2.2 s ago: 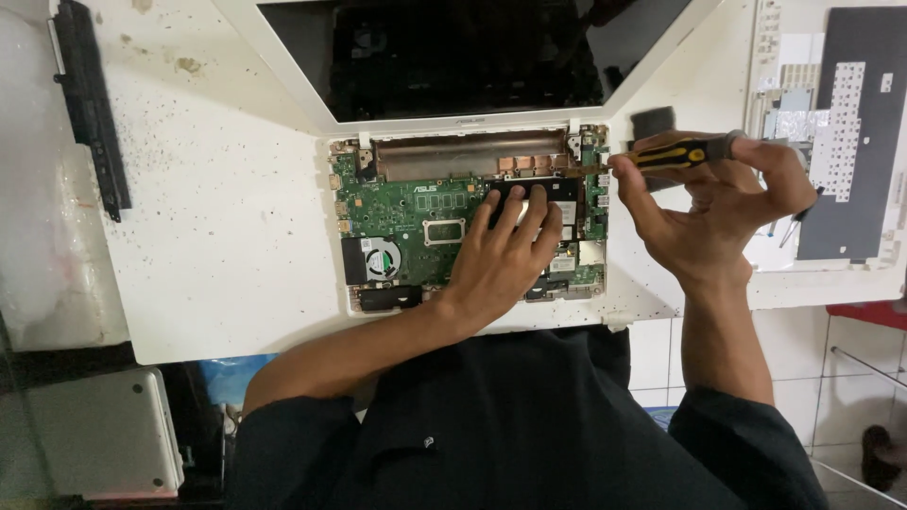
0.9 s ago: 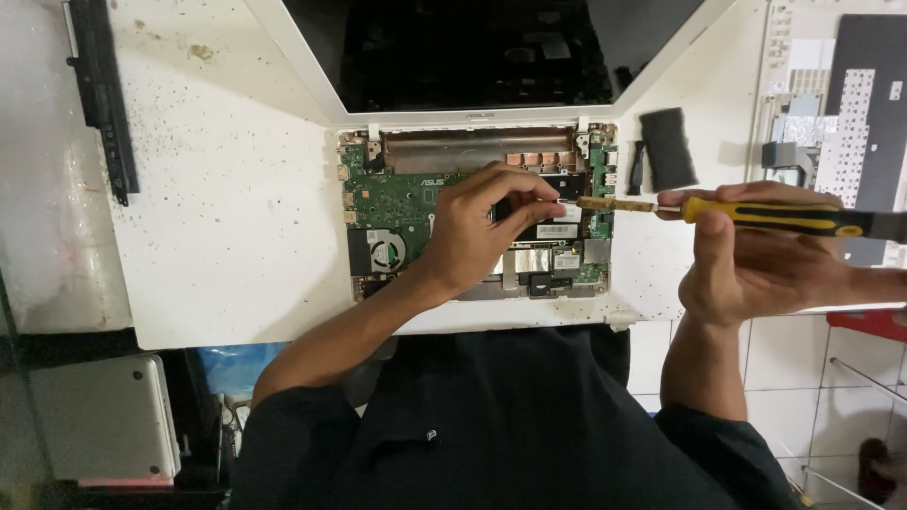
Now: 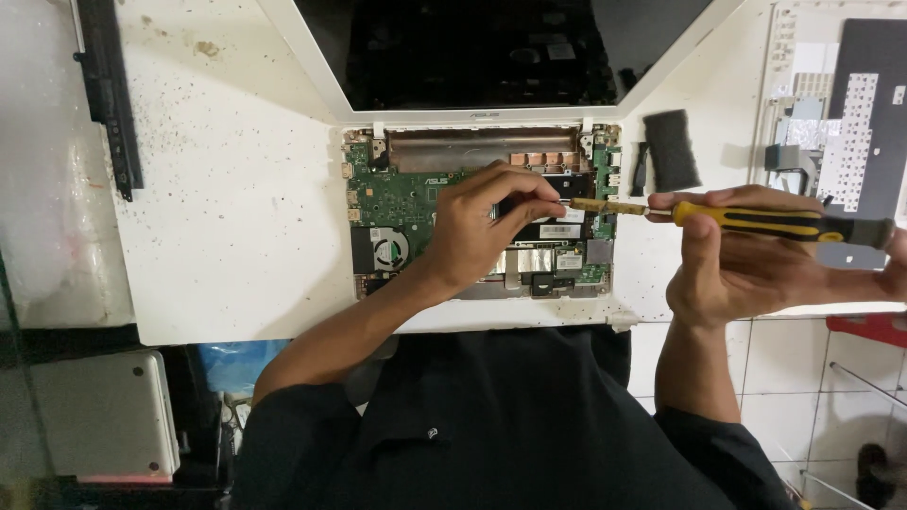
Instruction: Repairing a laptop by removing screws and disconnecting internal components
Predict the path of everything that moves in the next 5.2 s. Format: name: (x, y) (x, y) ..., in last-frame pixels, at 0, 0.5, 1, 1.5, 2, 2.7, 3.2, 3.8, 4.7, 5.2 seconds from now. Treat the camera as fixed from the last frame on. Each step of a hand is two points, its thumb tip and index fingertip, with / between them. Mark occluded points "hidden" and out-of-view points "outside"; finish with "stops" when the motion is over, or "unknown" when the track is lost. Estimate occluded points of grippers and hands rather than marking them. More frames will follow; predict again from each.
yellow and black screwdriver: (726, 218) (699, 185) (658, 169) (653, 162) (629, 171) (601, 172) (595, 180) (582, 180) (611, 167) (592, 165)
left hand: (561, 212)/(552, 195) (560, 218)/(557, 183) (563, 243)/(557, 194) (562, 242)/(555, 195) (562, 241)/(556, 198) (560, 242)/(557, 201) (557, 246)/(554, 202) (556, 243)/(552, 202) (541, 226)/(547, 227) (540, 226)/(553, 223)
right hand: (706, 198)/(869, 246) (674, 168)/(794, 203) (632, 160)/(735, 179) (649, 163)/(732, 151) (621, 175)/(660, 158) (627, 178)/(648, 164) (659, 169)/(652, 167) (642, 167)/(638, 169) (659, 173)/(640, 149) (649, 195)/(627, 153)

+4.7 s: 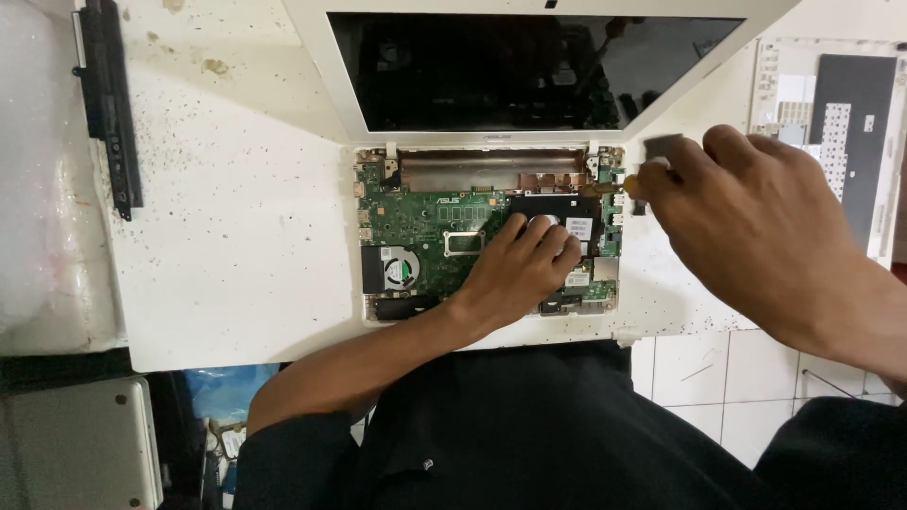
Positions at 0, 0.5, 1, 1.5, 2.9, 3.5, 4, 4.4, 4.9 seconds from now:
yellow and black screwdriver: (631, 186) (612, 184) (620, 185) hidden (744, 191) (758, 262) (748, 270) (719, 226) (659, 164)
left hand: (553, 242)/(561, 243) (553, 243)/(566, 239) (552, 247)/(568, 242) (565, 252)/(570, 239) (581, 253)/(578, 239) (653, 262)/(665, 236) (692, 230)/(727, 224) (618, 211)/(631, 200) (576, 170)/(571, 166)
right hand: (678, 191)/(659, 169) (668, 212)/(647, 173) (670, 178)/(671, 187) (700, 198)/(611, 163) (756, 204)/(767, 178) (759, 277)/(777, 267) (755, 280)/(770, 270) (734, 224)/(780, 225) (698, 125)/(704, 141)

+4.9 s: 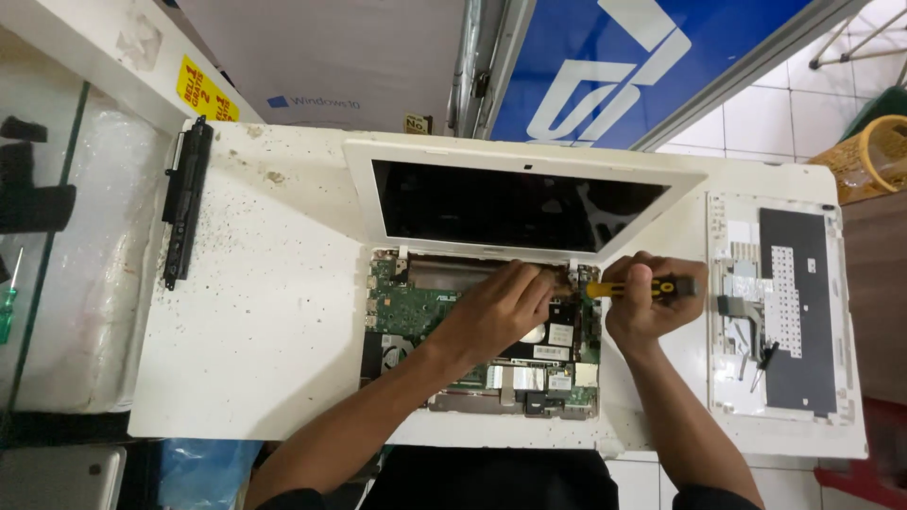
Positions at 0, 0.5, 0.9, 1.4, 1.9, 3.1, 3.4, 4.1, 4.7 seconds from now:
yellow and black screwdriver: (621, 289) (648, 267) (653, 263) (655, 267) (648, 268) (618, 253) (619, 256) (646, 276) (595, 297)
left hand: (553, 288)/(549, 285) (531, 276)/(536, 256) (534, 262)/(540, 254) (543, 262)/(545, 252) (537, 261)/(544, 255) (525, 259)/(533, 254) (531, 269)/(538, 265) (532, 286)/(535, 257) (502, 326)/(499, 308)
right hand: (647, 263)/(655, 275) (709, 258)/(708, 240) (715, 254)/(699, 262) (719, 256)/(708, 263) (711, 260)/(705, 260) (661, 246)/(643, 237) (661, 250)/(636, 240) (692, 272)/(665, 260) (583, 289)/(591, 280)

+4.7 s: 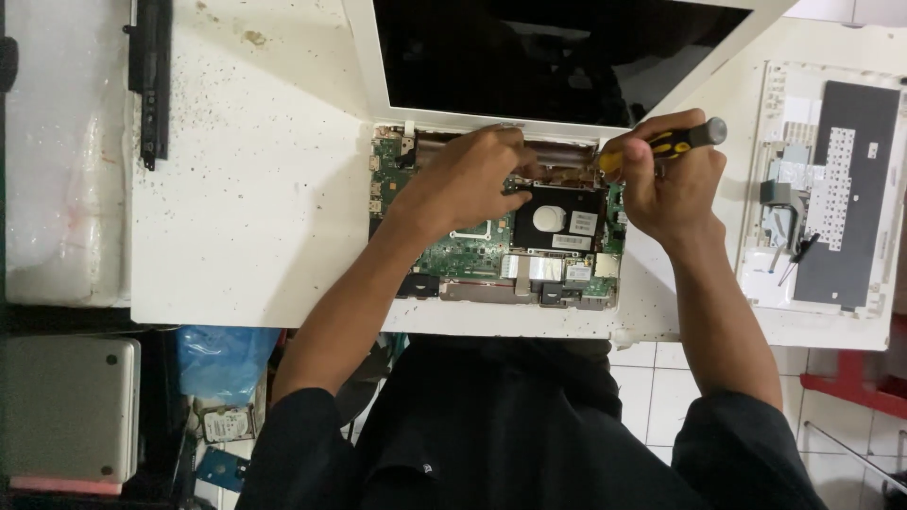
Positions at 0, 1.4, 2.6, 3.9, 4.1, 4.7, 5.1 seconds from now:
yellow and black screwdriver: (641, 153) (555, 157) hidden hidden hidden hidden hidden
left hand: (525, 200)/(522, 180) (519, 197)/(526, 165) (520, 191)/(534, 163) (521, 190)/(539, 156) (523, 192)/(532, 160) stops
right hand: (629, 141)/(636, 135) (559, 173)/(573, 134) (603, 177)/(563, 137) (609, 166)/(575, 153) (609, 164)/(582, 150) (601, 160)/(582, 161) (597, 167)/(570, 155)

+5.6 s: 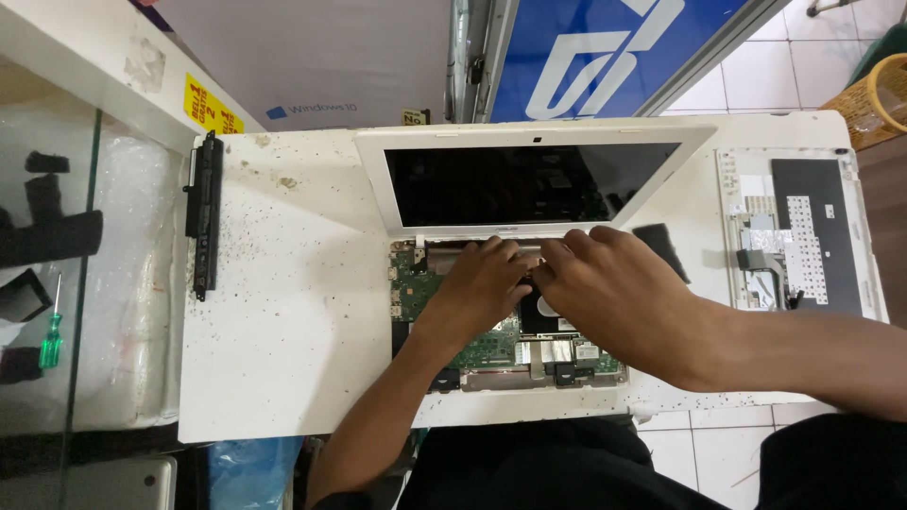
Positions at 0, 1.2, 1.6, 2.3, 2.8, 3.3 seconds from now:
left hand: (527, 292)/(526, 271) (531, 290)/(530, 266) (528, 291)/(534, 261) (530, 292)/(525, 275) (537, 293)/(542, 273) (585, 275)/(574, 258)
right hand: (585, 282)/(562, 276) (600, 279)/(577, 278) (597, 276)/(549, 260) (591, 266)/(570, 263) (623, 275)/(588, 262) (680, 301)/(689, 274)

